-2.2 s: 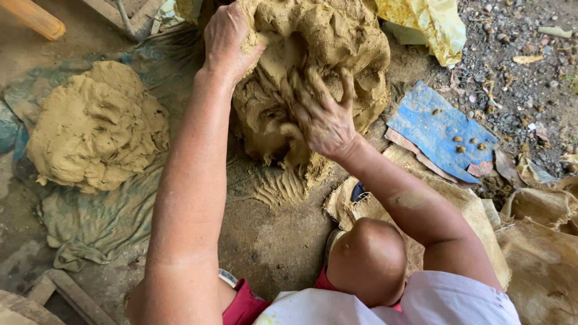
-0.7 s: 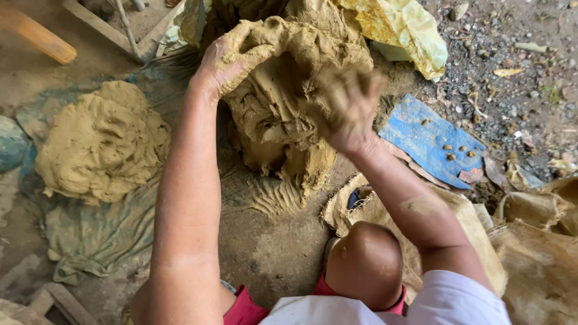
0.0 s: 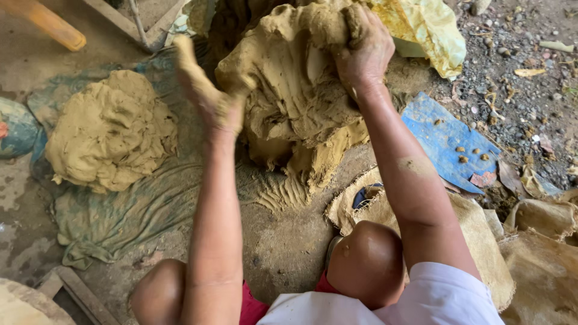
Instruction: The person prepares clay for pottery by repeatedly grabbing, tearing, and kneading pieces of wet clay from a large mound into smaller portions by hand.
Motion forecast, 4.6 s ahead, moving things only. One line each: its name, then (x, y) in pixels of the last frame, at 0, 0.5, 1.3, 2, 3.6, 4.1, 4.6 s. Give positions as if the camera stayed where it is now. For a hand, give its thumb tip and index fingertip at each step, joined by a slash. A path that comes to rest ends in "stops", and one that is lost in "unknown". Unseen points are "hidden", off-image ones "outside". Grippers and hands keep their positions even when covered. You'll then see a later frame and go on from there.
large lump of wet clay: (291, 63) (287, 67) (284, 70) (286, 139) (312, 57) (311, 95) (308, 53)
left hand: (256, 82)/(178, 39) (248, 78)/(228, 63) (260, 97)/(213, 72) (221, 111)/(196, 105) unknown
right hand: (347, 41)/(353, 8) (346, 34)/(348, 22) (336, 47)/(346, 26) (362, 182)/(384, 154) (349, 78)/(368, 34) (320, 126)/(349, 72) unknown

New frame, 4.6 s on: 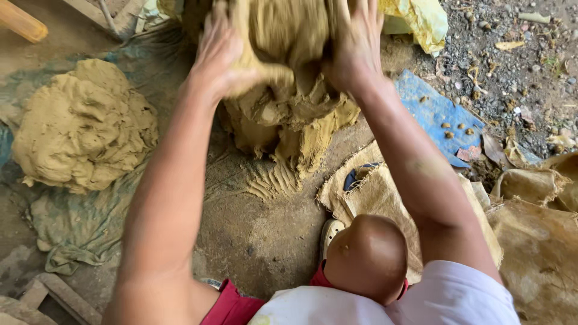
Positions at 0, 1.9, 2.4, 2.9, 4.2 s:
large lump of wet clay: (287, 29) (275, 12) (273, 25) (282, 37) (286, 42)
left hand: (261, 63)/outside (248, 26)/outside (225, 10)/(228, 0) (232, 17)/outside (241, 18)/(226, 9)

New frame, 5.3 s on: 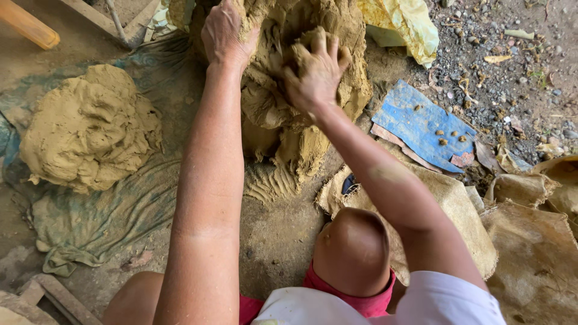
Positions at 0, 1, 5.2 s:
large lump of wet clay: (291, 45) (298, 46) (272, 52)
left hand: (254, 24)/(236, 8) (244, 19)/(237, 21) (296, 132)/(230, 100)
right hand: (284, 68)/(290, 51) (384, 56)/(426, 9) (317, 15)/(307, 2)

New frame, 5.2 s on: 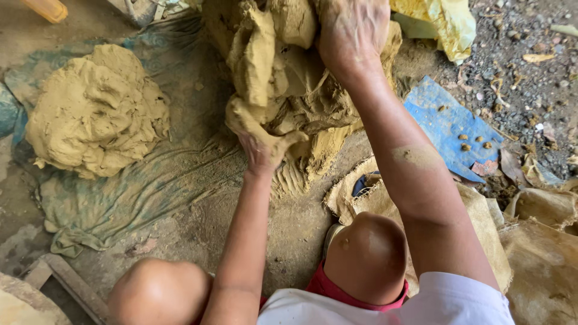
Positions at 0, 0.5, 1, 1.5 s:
large lump of wet clay: (289, 50) (274, 44) (289, 169) (327, 45)
left hand: (309, 139)/(239, 103) (260, 70)/(216, 56) (234, 153)/(200, 143) (335, 105)/(371, 63)
right hand: (344, 8)/outside (334, 23)/(329, 1) (324, 160)/(327, 151) (376, 106)/(380, 90)

